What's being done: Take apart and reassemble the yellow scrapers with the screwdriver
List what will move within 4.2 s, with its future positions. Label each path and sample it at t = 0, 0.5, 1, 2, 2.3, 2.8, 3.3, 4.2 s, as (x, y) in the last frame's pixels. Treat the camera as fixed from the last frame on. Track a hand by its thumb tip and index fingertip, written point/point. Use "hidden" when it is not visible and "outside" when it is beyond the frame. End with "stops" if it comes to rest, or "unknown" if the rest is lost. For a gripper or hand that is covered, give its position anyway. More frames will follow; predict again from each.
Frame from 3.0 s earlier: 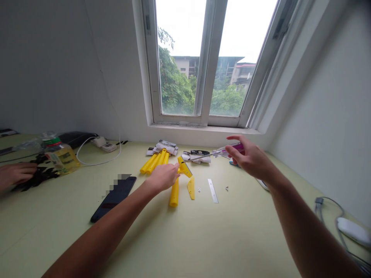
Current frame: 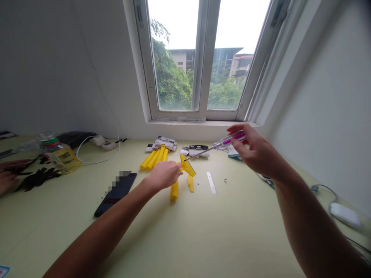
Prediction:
purple-handled screwdriver: (216, 145) (217, 146) (216, 163) stops
yellow scraper handle: (181, 168) (180, 183) (184, 207) (185, 200) (185, 200) (185, 201) stops
metal scraper blade: (191, 165) (203, 179) (213, 206) stops
left hand: (183, 173)/(177, 173) (190, 183)/(188, 181) (195, 205)/(194, 205) (196, 204)/(203, 198) (197, 204)/(203, 198) (198, 205)/(203, 199) stops
right hand: (231, 137)/(229, 131) (228, 136)/(229, 121) (224, 149)/(219, 133) (213, 150)/(214, 137) (212, 150)/(216, 137) (212, 152)/(217, 136) (221, 146)/(220, 133) (218, 147)/(217, 133)

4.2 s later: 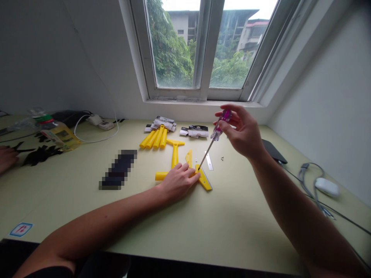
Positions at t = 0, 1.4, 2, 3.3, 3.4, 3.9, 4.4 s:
purple-handled screwdriver: (213, 139) (213, 139) (215, 135) (223, 154) (223, 155) (225, 147) (226, 150)
right hand: (219, 124)/(220, 108) (218, 121)/(216, 107) (221, 123)/(223, 100) (240, 116)/(227, 123) (238, 116)/(228, 123) (229, 127)/(229, 118) (237, 130)/(232, 128)

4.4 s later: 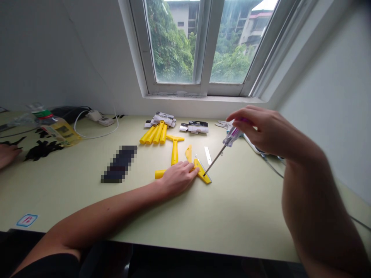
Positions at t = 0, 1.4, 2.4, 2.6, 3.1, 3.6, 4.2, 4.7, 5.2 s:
purple-handled screwdriver: (225, 144) (221, 145) (222, 144) (217, 143) (218, 145) (225, 143) (241, 130) (238, 130) (238, 128)
yellow scraper handle: (183, 173) (183, 174) (182, 171) (181, 171) (182, 172) (185, 173) (186, 171) (190, 169) (191, 170)
metal scraper blade: (206, 171) (207, 174) (212, 180) stops
left hand: (193, 176)/(198, 170) (196, 175)/(203, 172) (211, 172)/(214, 174) (213, 173)/(209, 174) (213, 174)/(212, 174) (195, 174)/(190, 175) (197, 174)/(192, 175) (199, 172)/(194, 174) (198, 173)/(197, 175)
right hand: (236, 124)/(231, 122) (224, 119)/(222, 109) (220, 129)/(221, 109) (214, 130)/(218, 108) (217, 139)/(215, 116) (225, 135)/(228, 117) (244, 117)/(253, 101) (239, 116)/(249, 104) (239, 113)/(246, 101)

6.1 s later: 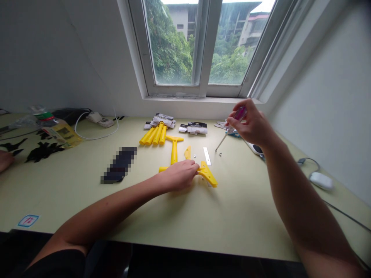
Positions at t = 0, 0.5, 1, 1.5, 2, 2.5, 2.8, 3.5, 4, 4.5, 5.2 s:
purple-handled screwdriver: (230, 129) (229, 129) (230, 130) (232, 131) (228, 133) (225, 133) (223, 136) (218, 131) (218, 132) (221, 129) (232, 124)

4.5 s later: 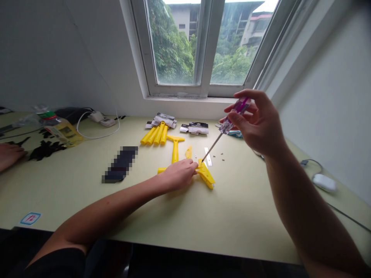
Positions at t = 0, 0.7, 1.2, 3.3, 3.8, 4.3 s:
purple-handled screwdriver: (224, 130) (235, 124) (243, 122) hidden hidden (268, 114)
yellow scraper handle: (187, 171) (190, 167) (208, 146) (188, 141) (171, 147) (174, 145)
left hand: (198, 173)/(195, 174) (200, 171)/(198, 169) (218, 149)/(217, 145) (193, 135)/(191, 133) (175, 135)/(170, 139) (180, 138)/(175, 139)
right hand: (229, 117)/(233, 97) (238, 112)/(243, 99) (246, 109)/(252, 97) unknown

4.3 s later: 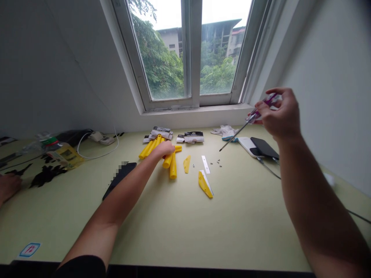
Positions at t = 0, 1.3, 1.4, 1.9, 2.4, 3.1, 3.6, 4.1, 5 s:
yellow scraper clamp plate: (205, 185) (205, 185) (205, 188) (198, 164) (187, 163) hidden hidden (183, 162) (183, 162)
metal scraper blade: (208, 182) (208, 182) (208, 182) (208, 182) (208, 182) (205, 185) (206, 185) (216, 195) (217, 201)
left hand: (177, 149)/(172, 150) (197, 178)/(203, 172) (201, 188)/(210, 185) (196, 162)/(199, 163) (186, 159)/(187, 158) (200, 173)/(201, 173) (202, 177)/(204, 177) (220, 206)/(209, 195) (208, 203)/(215, 199)

